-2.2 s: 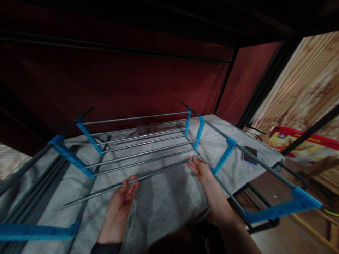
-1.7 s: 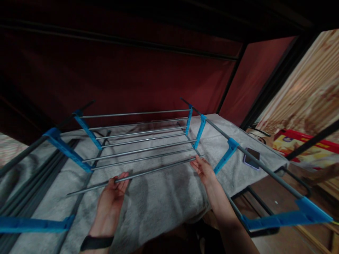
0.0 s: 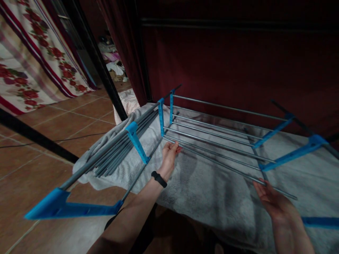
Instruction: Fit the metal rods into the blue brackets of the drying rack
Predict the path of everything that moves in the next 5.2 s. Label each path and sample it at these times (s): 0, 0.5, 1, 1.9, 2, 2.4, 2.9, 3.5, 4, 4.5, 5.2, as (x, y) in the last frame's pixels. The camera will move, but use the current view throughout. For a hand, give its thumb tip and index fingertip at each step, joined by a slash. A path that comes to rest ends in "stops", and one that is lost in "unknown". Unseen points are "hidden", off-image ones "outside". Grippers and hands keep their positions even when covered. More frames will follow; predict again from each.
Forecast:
gray metal rod: (212, 162) (213, 160) (210, 163) (210, 162) (211, 161) (217, 161) (218, 165) (203, 160) (208, 162) (218, 168) (217, 168)
left hand: (179, 141)/(176, 146) (193, 150)/(193, 158) (193, 160)/(199, 157) (189, 158)/(197, 156) (194, 158)/(196, 156) (198, 160)/(197, 157) (200, 165)/(198, 162) (194, 158)/(195, 157) (190, 159)/(196, 160) (191, 164)/(197, 163) (191, 164)/(197, 163)
right hand: (265, 187)/(268, 182) (261, 185)/(265, 181) (259, 184)/(263, 180) (271, 179)/(275, 179) (273, 178)/(277, 179) (289, 175)/(291, 180) (292, 179)/(292, 179) (267, 175)/(269, 176) (261, 173)/(265, 175) (269, 179)/(269, 180) (266, 180)/(267, 178)

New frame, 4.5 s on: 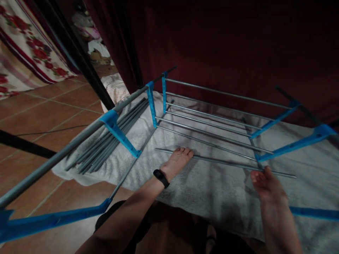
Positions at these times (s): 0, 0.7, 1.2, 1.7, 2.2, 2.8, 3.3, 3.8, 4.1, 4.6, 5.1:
gray metal rod: (213, 160) (212, 160) (199, 156) (199, 152) (210, 158) (207, 154) (210, 157) stops
left hand: (185, 157)/(191, 156) (186, 157)/(191, 155) (192, 159)/(195, 158) (185, 154)/(189, 152) (186, 155)/(191, 152) (184, 150)/(189, 150) (186, 155)/(191, 154) stops
right hand: (264, 170)/(264, 171) (261, 170)/(262, 169) (245, 164)/(248, 163) (247, 157)/(251, 157) (256, 163)/(258, 165) (261, 167)/(263, 167) (258, 171)/(260, 167) (260, 169)/(261, 167) (260, 168)/(260, 166) (258, 170)/(259, 167) (257, 170)/(258, 167)

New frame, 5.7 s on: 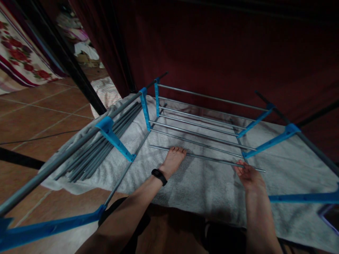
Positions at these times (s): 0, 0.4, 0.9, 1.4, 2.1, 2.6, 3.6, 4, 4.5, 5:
gray metal rod: (201, 157) (201, 157) (200, 156) (198, 154) (199, 150) (194, 145) (193, 147) (197, 148) stops
left hand: (181, 155)/(184, 155) (179, 156)/(184, 155) (179, 155)/(183, 154) (176, 152)/(182, 151) (165, 143)/(169, 142) (152, 133)/(148, 131) (159, 138)/(159, 135) (170, 140)/(172, 139) (178, 145)/(179, 143) (181, 143)/(182, 144)
right hand: (243, 167)/(245, 164) (242, 167)/(245, 163) (242, 166)/(244, 163) (240, 164)/(244, 161) (243, 162)/(246, 160) (249, 163)/(252, 162) (245, 161)/(248, 161) (239, 159)/(241, 159) (236, 159)/(237, 158) (232, 156)/(235, 159)

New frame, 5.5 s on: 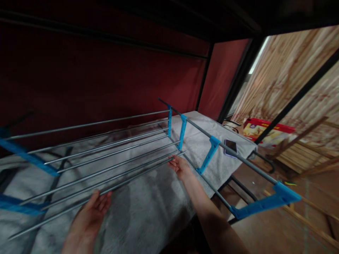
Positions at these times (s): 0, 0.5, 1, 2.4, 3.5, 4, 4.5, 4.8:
gray metal rod: (132, 179) (129, 182) (138, 181) (140, 186) (138, 182) (137, 181) (144, 176) (141, 177)
left hand: (102, 195)/(100, 195) (116, 193)/(115, 188) (130, 184)/(135, 189) (133, 195)/(135, 193) (125, 194)/(126, 191) (116, 196)/(117, 193) (75, 207)/(84, 197) (66, 205)/(52, 199)
right hand: (173, 157)/(174, 157) (176, 155)/(177, 157) (169, 164)/(170, 164) (166, 169)/(166, 167) (172, 155)/(174, 157) (178, 155)/(179, 155) (189, 158)/(189, 154) (187, 163)/(186, 155)

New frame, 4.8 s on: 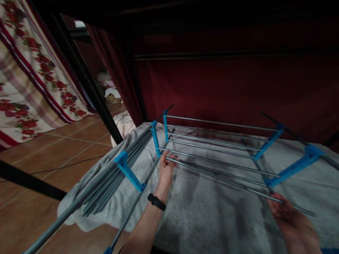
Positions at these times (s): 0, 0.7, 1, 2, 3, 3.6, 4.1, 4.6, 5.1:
gray metal rod: (216, 178) (211, 175) (210, 174) (177, 149) (206, 165) (208, 176) (217, 182) (219, 183) (220, 184)
left hand: (174, 160)/(169, 152) (171, 155)/(167, 154) (173, 156)/(172, 156) (206, 170)/(204, 160) (187, 166)/(190, 164) (188, 174)/(194, 171) (186, 177)/(191, 178) stops
right hand: (278, 208)/(283, 197) (271, 200)/(275, 195) (263, 196)/(264, 193) (224, 189)/(223, 189) (250, 182)/(247, 179) (261, 192)/(262, 189) (272, 202)/(272, 193) (274, 203)/(276, 196) (277, 200)/(277, 196)

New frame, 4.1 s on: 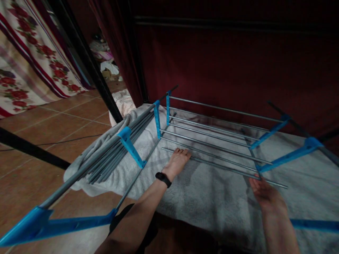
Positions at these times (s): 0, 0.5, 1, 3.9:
gray metal rod: (213, 164) (214, 166) (215, 167) (203, 163)

